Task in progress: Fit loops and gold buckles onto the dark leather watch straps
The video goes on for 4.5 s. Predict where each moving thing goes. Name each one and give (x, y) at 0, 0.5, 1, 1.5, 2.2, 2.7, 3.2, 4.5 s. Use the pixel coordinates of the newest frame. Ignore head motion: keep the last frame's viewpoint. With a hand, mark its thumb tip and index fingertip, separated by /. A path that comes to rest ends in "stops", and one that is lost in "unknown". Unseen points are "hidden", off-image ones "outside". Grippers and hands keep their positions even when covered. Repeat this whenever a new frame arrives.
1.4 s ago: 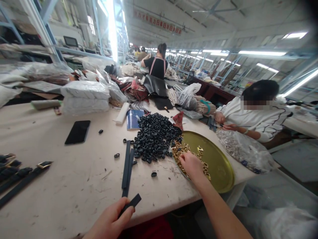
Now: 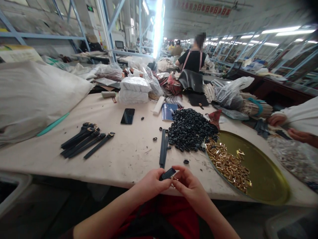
dark leather watch strap: (166, 175) (170, 172) (173, 176) (176, 185) (173, 189) (175, 180) (171, 168) (167, 191)
gold buckle: (174, 177) (176, 169) (176, 172) (173, 184) (168, 189) (170, 176) (166, 168) (171, 188)
small dark leather loop: (186, 162) (186, 162) (186, 162) (186, 162) (186, 162) (186, 162) (185, 160) (175, 192)
left hand: (173, 180)/(169, 183) (169, 173)/(167, 181) (177, 178)/(176, 184) (176, 188)/(174, 197) (173, 191)/(170, 200) (175, 184)/(169, 187) (173, 167)/(171, 172) (172, 193)/(168, 189)
right hand: (174, 181)/(174, 169) (176, 170)/(177, 167) (179, 172)/(179, 174) (179, 184)/(177, 189) (175, 189)/(175, 192) (173, 182)/(174, 186) (186, 158)/(187, 160) (178, 193)/(170, 192)

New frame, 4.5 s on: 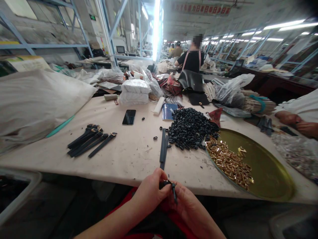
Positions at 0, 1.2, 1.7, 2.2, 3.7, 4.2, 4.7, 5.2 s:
dark leather watch strap: (164, 185) (165, 184) (167, 190) (167, 193) (169, 209) (169, 202) (169, 195) (170, 197)
gold buckle: (168, 181) (179, 179) (181, 185) (186, 192) (186, 208) (186, 203) (184, 197) (187, 200)
small dark leather loop: hidden (167, 177) (168, 188) (168, 192) (171, 218) (169, 205) (170, 189) (172, 191)
small dark leather loop: (173, 187) (171, 181) (171, 190) (172, 193) (178, 207) (177, 199) (178, 192) (179, 195)
left hand: (169, 186)/(165, 183) (170, 179)/(170, 180) (173, 191)/(173, 193) (172, 197)/(175, 198) (166, 222)/(178, 216) (165, 209)/(168, 219) (165, 191)/(165, 201) (169, 197)/(169, 204)
right hand: (173, 185)/(167, 185) (173, 170)/(177, 174) (173, 181)/(174, 184) (173, 187)/(174, 191) (176, 212)/(168, 191) (174, 203)/(169, 197) (172, 188)/(175, 193) (174, 193)/(167, 185)

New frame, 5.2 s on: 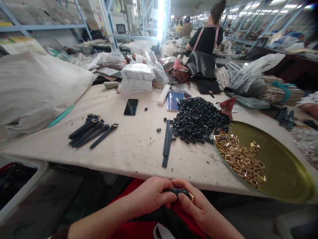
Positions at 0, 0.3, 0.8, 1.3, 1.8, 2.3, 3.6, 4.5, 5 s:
dark leather watch strap: (173, 191) (169, 196) (129, 162) (99, 136) stops
dark leather watch strap: (167, 137) (167, 137) (167, 137) (167, 122) (161, 169) (158, 177) (178, 178) (175, 169) (175, 184)
gold buckle: (191, 197) (181, 199) (140, 154) (114, 124) stops
small dark leather loop: hidden hidden hidden hidden (186, 140) (182, 156) (195, 165) (185, 171) (185, 182)
left hand: (173, 197)/(172, 204) (176, 211)/(173, 220) (114, 130)/(113, 126) (164, 130)/(167, 128) (169, 161)/(174, 154) (167, 164)/(170, 161) (171, 185)/(182, 191) (178, 171)/(177, 176) (172, 189)/(170, 198)
right hand: (179, 195)/(171, 184) (172, 205)/(164, 187) (176, 171)/(173, 164) (191, 153)/(188, 150) (186, 142)/(186, 145) (184, 155)/(182, 152) (197, 162)/(194, 158) (187, 170)/(184, 165) (186, 183)/(185, 178)

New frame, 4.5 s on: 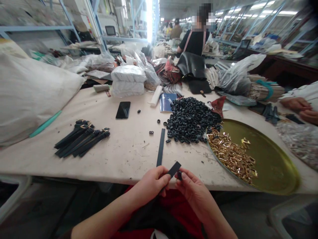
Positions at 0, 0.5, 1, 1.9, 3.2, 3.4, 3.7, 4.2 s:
dark leather watch strap: (170, 173) (170, 193) (174, 191) (176, 157) (162, 171) (164, 168) (168, 173) (168, 171)
gold buckle: hidden hidden hidden (218, 133) (170, 180) (171, 172) (178, 167) (169, 168)
small dark leather loop: (179, 175) (179, 187) hidden hidden hidden hidden hidden hidden
left hand: (171, 176)/(172, 181) (166, 196)/(165, 206) (170, 198)/(170, 207) (176, 159)/(177, 166) (169, 178)/(167, 182) (168, 173)/(167, 178) (164, 176)/(163, 186) (170, 175)/(168, 178)
right hand: (181, 174)/(177, 169) (180, 188)/(180, 182) (175, 194)/(174, 190) (216, 136)/(217, 137) (169, 187)/(168, 182) (176, 173)/(172, 172) (180, 166)/(180, 165) (171, 169)/(169, 167)

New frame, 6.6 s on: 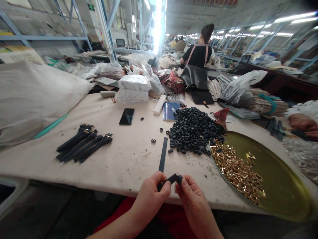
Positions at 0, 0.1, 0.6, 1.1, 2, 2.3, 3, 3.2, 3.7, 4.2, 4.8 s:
dark leather watch strap: (167, 181) (168, 183) (169, 200) (167, 201) (169, 203) (168, 207) (168, 221) (166, 222) (139, 171) (104, 154) (104, 154)
dark leather watch strap: (163, 155) (163, 155) (163, 155) (163, 155) (163, 155) (163, 155) (163, 155) (163, 155) (163, 155) (152, 171) (152, 182)
gold buckle: (166, 189) (167, 190) (171, 198) (169, 199) (186, 204) (181, 208) (188, 227) (184, 226) (151, 169) (115, 139) (115, 139)
small dark leather loop: (179, 179) (178, 181) (182, 218) (179, 218) (181, 197) (178, 206) outside outside (144, 171) hidden hidden
small dark leather loop: (170, 151) (170, 151) (170, 151) (170, 151) (170, 151) (170, 151) (170, 151) (170, 151) (170, 151) (170, 151) (172, 164)
left hand: (168, 184)/(167, 191) (168, 186)/(167, 194) (179, 228)/(182, 223) (173, 215)/(170, 200) (172, 205)/(176, 202) (172, 212)/(177, 209) outside outside (137, 174)/(136, 179) (159, 156)/(155, 153) (157, 174)/(163, 177)
right hand: (182, 180)/(178, 182) (182, 182)/(178, 184) (187, 218)/(186, 216) (182, 213)/(180, 213) (177, 196)/(177, 198) (175, 206)/(174, 208) (175, 238)/(170, 234) outside/(168, 236) (157, 187)/(156, 176) (158, 182)/(155, 179) (170, 164)/(169, 163)

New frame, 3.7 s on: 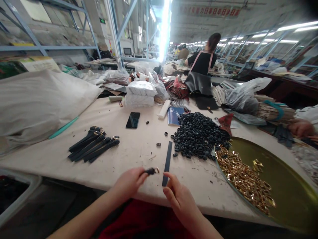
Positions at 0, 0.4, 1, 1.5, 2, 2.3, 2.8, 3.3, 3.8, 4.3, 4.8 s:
dark leather watch strap: (145, 173) (111, 155) stops
dark leather watch strap: (167, 163) (158, 174) (158, 184) (168, 219) (168, 215) (167, 198) (170, 208) (179, 190) (180, 205) (155, 164) (160, 164)
gold buckle: (157, 171) (123, 140) stops
small dark leather loop: (175, 155) (175, 155) (177, 166) (188, 194) (188, 195) (189, 187) (189, 186) (188, 190) (182, 205) hidden hidden
left hand: (145, 174)/(144, 179) (165, 158)/(161, 155) (165, 174)/(170, 178) (179, 216)/(181, 213) (179, 215)/(187, 206) (175, 180)/(181, 185) (181, 189)/(186, 187) (178, 187)/(176, 197) (178, 217)/(182, 226) (155, 159)/(154, 165) (168, 153)/(164, 161)
right hand: (165, 187)/(163, 177) (165, 183)/(161, 180) (176, 166)/(175, 165) (189, 195)/(189, 197) (191, 195)/(187, 188) (191, 187)/(192, 185) (189, 180)/(188, 177) (189, 189)/(189, 184) (185, 211)/(183, 207) (169, 154)/(166, 156) (226, 156)/(225, 155)

